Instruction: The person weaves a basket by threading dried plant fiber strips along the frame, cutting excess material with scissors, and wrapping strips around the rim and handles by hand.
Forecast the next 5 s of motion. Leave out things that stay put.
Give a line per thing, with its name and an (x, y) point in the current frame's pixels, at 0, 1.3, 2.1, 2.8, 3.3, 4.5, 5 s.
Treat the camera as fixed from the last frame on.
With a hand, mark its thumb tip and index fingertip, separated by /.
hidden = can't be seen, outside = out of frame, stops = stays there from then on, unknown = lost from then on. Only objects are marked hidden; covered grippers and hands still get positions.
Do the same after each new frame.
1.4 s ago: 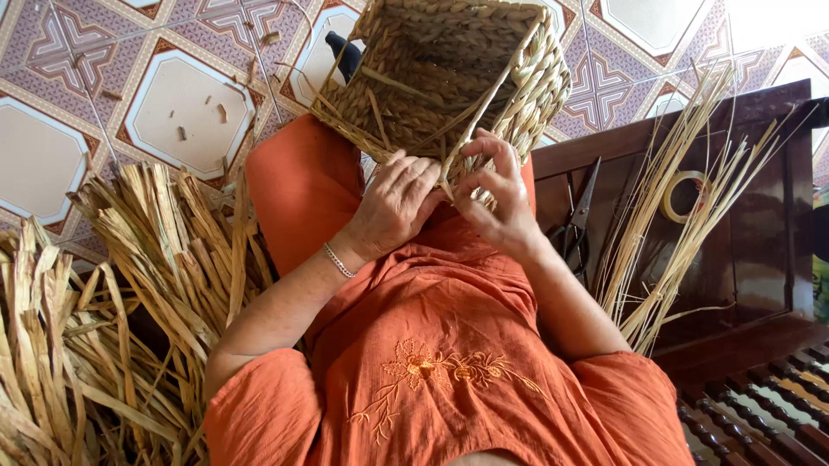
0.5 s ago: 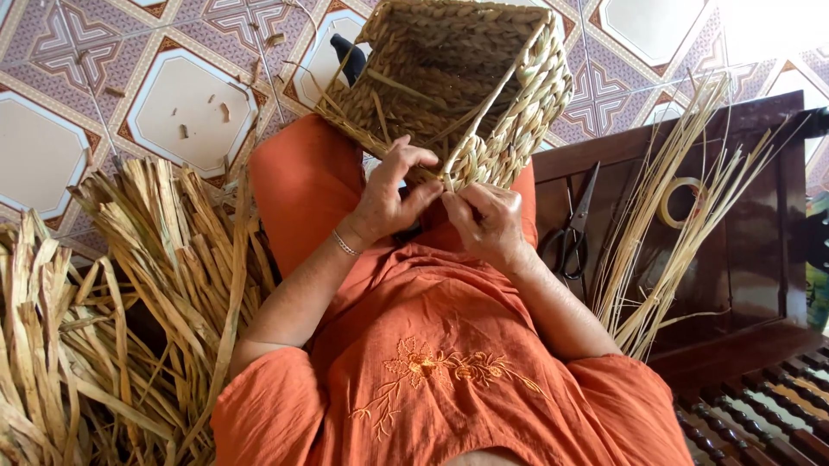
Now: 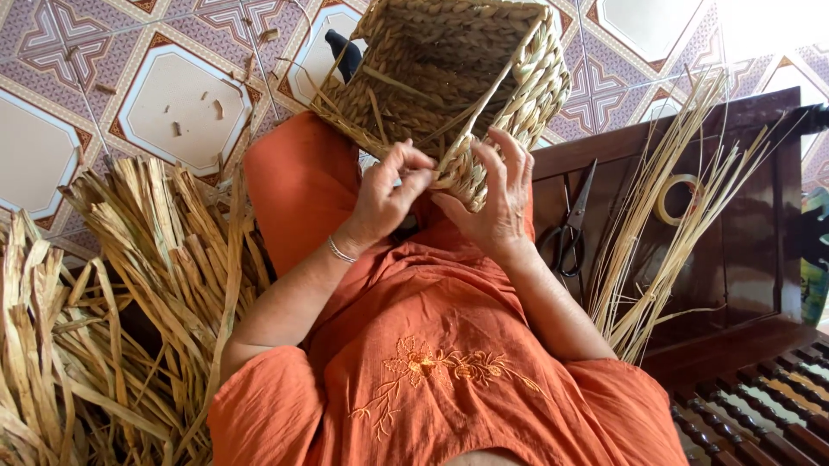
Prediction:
woven fiber basket: (448, 88) (455, 96) (464, 91) (409, 90) (414, 90) (409, 90) (405, 81)
black-handled scissors: (571, 225) (571, 225) (571, 225) (576, 230) (574, 232) (461, 131) (519, 122)
left hand: (424, 172)/(425, 169) (418, 187)/(424, 178) (439, 111)/(432, 122) (373, 129)/(376, 126) (412, 103)/(421, 93) (428, 28)/(427, 20) (404, 79)/(406, 92)
right hand: (438, 197)/(474, 144) (534, 110)/(584, 61) (543, 111)/(578, 70) (550, 249)/(569, 240) (562, 263)/(582, 255) (469, 174)/(478, 118) (499, 168)/(533, 120)

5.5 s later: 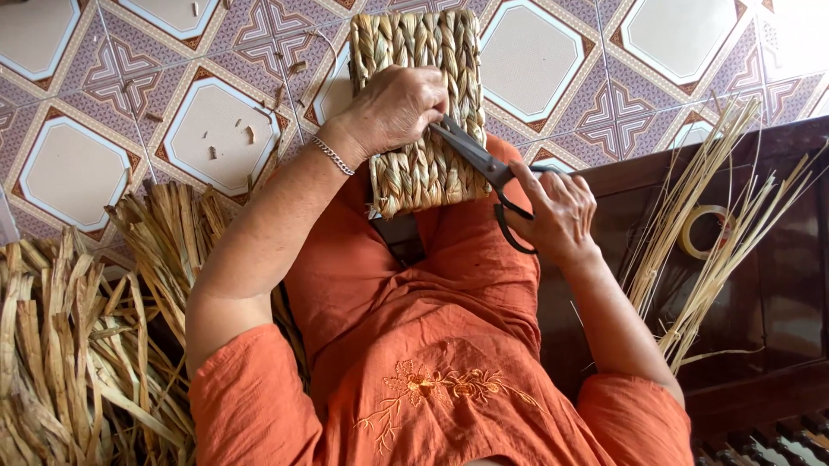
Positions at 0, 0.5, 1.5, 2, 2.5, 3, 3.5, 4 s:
woven fiber basket: (420, 111) (422, 106) (417, 92) (424, 94) (417, 94) (409, 91) (396, 83) (402, 76)
black-handled scissors: (495, 172) (506, 161) (570, 212) (568, 211) (514, 217) stops
left hand: (441, 115)/(436, 116) (401, 47)/(411, 46) (395, 80)/(391, 82) (412, 96)/(406, 88) (402, 95)/(403, 85) (406, 111)/(402, 99) (400, 99)/(396, 102) (350, 114)/(374, 95)
right hand: (502, 209)/(516, 162) (503, 192)/(521, 158) (559, 230)/(586, 214) (554, 233)/(582, 218) (439, 118)/(430, 109) (435, 127)/(406, 111) (412, 123)/(399, 112) (422, 114)/(408, 102)

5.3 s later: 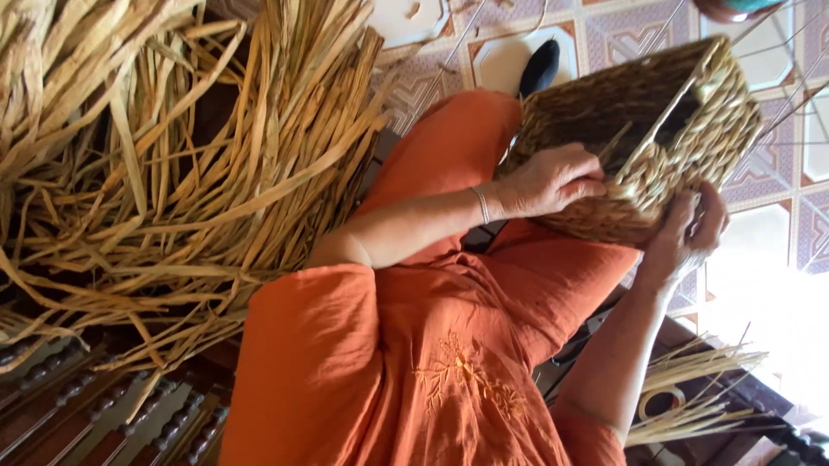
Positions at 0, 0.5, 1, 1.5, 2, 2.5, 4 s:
woven fiber basket: (641, 140) (637, 142) (705, 169) (827, 230) stops
long dried fiber strip: (304, 175) (307, 146) (484, 125) (642, 212) (602, 228) (561, 244) (616, 262)
left hand: (600, 189)/(594, 177) (401, 85)/(383, 70) (509, 122)/(513, 113) (632, 214)/(645, 202) (624, 216)/(622, 218) (597, 204)/(599, 208) (641, 226)/(626, 225)
right hand: (688, 195)/(704, 185) (681, 190)/(703, 175) (659, 201)/(687, 183) (668, 223)/(683, 216) (642, 227)/(645, 227) (622, 221)/(616, 224) (698, 227)/(679, 225)

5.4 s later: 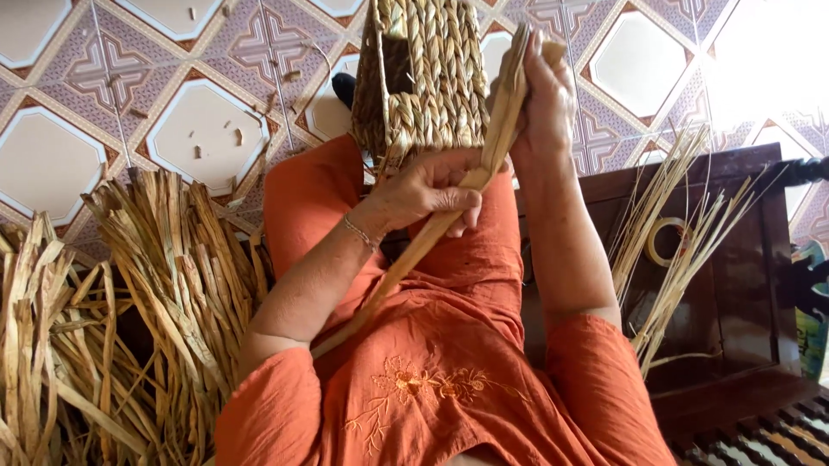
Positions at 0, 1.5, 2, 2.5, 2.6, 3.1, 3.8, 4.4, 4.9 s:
woven fiber basket: (421, 80) (421, 80) (421, 80) (421, 80) (421, 80) (421, 80) (421, 80) (343, 101) (347, 80)
long dried fiber strip: (460, 201) (478, 147) (445, 216) (445, 216) (446, 217) (452, 208) (469, 188) (409, 146) (411, 138)
left hand: (478, 198)/(504, 166) (396, 198)/(406, 205) (430, 223)/(440, 231) (395, 243)/(402, 249) (399, 243)/(405, 250) (406, 230)/(405, 239) (429, 221)/(421, 215) (378, 147)/(382, 140) (403, 143)/(410, 138)

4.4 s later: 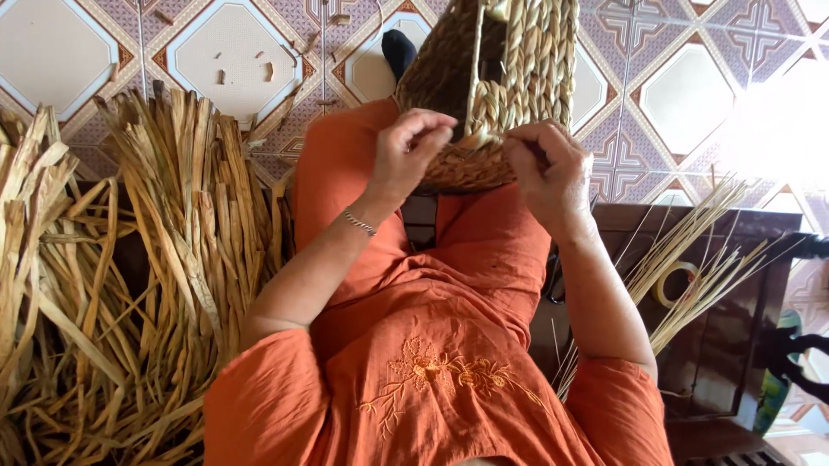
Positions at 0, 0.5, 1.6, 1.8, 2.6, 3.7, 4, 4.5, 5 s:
woven fiber basket: (492, 88) (489, 68) (483, 71) (479, 73) (489, 76) (497, 83) (496, 82) (492, 68) (538, 101)
long dried fiber strip: (482, 138) (482, 131) (482, 123) (480, 125) (497, 136) (459, 196) (459, 198) (488, 115) (491, 138)
left hand: (447, 132)/(451, 125) (472, 133)/(477, 129) (477, 127)/(483, 120) (474, 129)/(480, 119) (454, 143)/(459, 133) (490, 187)/(471, 143) (458, 143)/(463, 137) (480, 44)/(489, 59) (498, 25)/(512, 29)
right hand: (511, 141)/(511, 140) (492, 125)/(500, 128) (499, 120)/(503, 124) (498, 119)/(498, 127) (521, 139)/(534, 149) (437, 234)/(452, 231) (506, 158)/(544, 120) (552, 62)/(574, 33) (608, 38)/(627, 8)

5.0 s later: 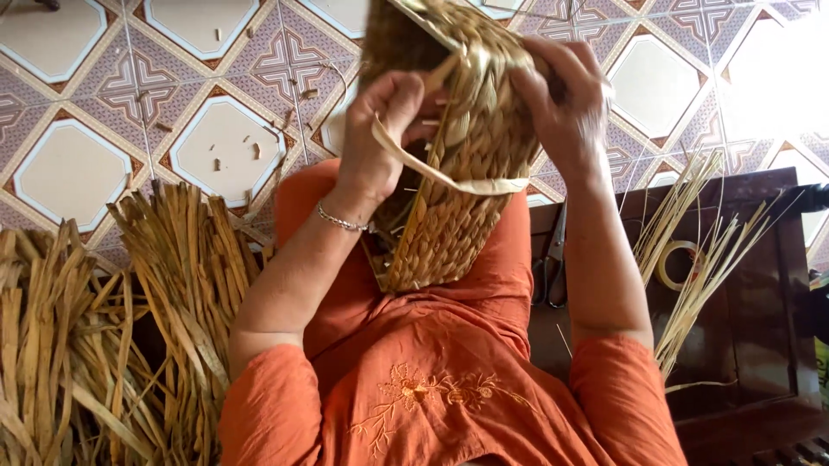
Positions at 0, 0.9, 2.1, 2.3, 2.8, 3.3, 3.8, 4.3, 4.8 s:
woven fiber basket: (447, 142) (462, 148) (470, 149) (472, 152) (470, 155) (457, 157) (466, 157) stops
long dried fiber strip: (434, 175) (419, 184) (448, 184) (455, 180) (595, 136) (275, 249) (342, 77) (320, 81) (283, 92)
left hand: (411, 83)/(429, 81) (411, 121)/(439, 119) (412, 116)/(441, 118) (415, 116)/(443, 116) (408, 112)/(437, 112) (360, 118)/(406, 117) (207, 73)/(213, 60) (195, 101)/(169, 73) (127, 89)/(134, 93)
right hand: (516, 68)/(528, 39) (470, 130)/(507, 81) (522, 215)/(532, 213) (543, 229)/(548, 227) (789, 157)/(774, 148) (415, 64)/outside (518, 84)/(521, 82) (522, 82)/(523, 78) (511, 103)/(515, 86)

